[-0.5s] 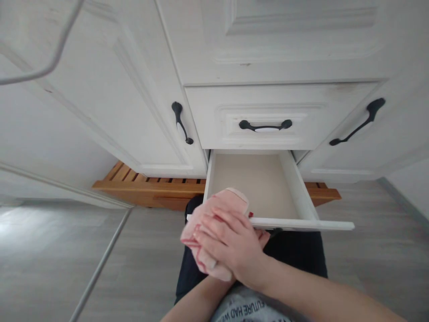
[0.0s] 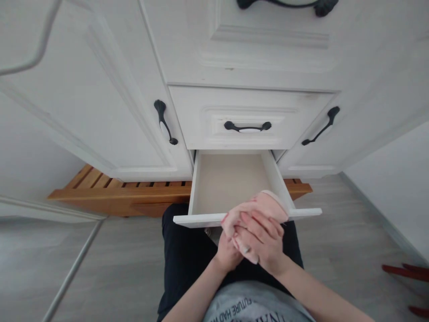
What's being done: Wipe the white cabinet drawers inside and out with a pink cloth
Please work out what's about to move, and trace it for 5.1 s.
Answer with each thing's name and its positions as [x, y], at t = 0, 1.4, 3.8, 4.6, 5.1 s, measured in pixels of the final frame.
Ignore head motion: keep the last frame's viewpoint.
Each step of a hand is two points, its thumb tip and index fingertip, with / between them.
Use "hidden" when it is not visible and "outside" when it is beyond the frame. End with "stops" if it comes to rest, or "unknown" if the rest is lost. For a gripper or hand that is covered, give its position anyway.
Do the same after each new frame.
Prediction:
pink cloth: [256, 219] [283, 166] [206, 157] [271, 168] [259, 178]
white drawer with black handle: [238, 190] [235, 165] stops
left hand: [244, 235]/[250, 224] [234, 183]/[242, 169] [232, 241]/[230, 237] stops
right hand: [240, 234]/[235, 229] [282, 167]/[287, 159] [197, 168]/[193, 165] [265, 167]/[263, 165] [253, 177]/[252, 175]

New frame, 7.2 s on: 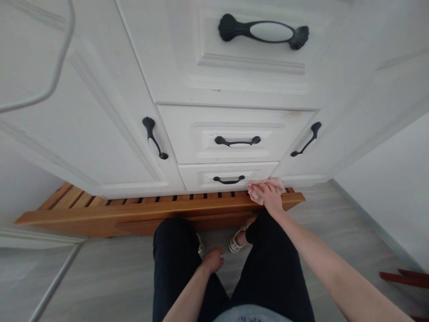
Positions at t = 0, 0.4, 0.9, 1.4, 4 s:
pink cloth: [264, 189] [194, 193] [227, 194] [258, 190] hidden
left hand: [225, 261]/[223, 255] [228, 260]/[225, 255] [228, 259]/[225, 254] [228, 262]/[226, 256] [244, 157]/[249, 141]
right hand: [260, 193]/[254, 187] [186, 205]/[181, 201] [223, 198]/[220, 196] [256, 194]/[249, 192] unknown

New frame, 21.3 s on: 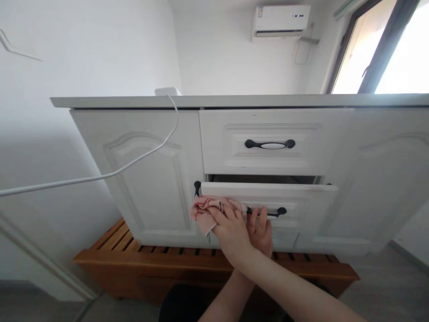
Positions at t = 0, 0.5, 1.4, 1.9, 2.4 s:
pink cloth: [211, 212] [216, 188] [216, 213] [241, 183] [306, 189]
white drawer with black handle: [266, 205] [262, 195] stops
left hand: [268, 234]/[269, 222] [260, 218]/[263, 205] unknown
right hand: [217, 226]/[204, 213] [219, 205]/[207, 195] [214, 221]/[208, 215] [245, 194]/[235, 190] [308, 194]/[301, 187]

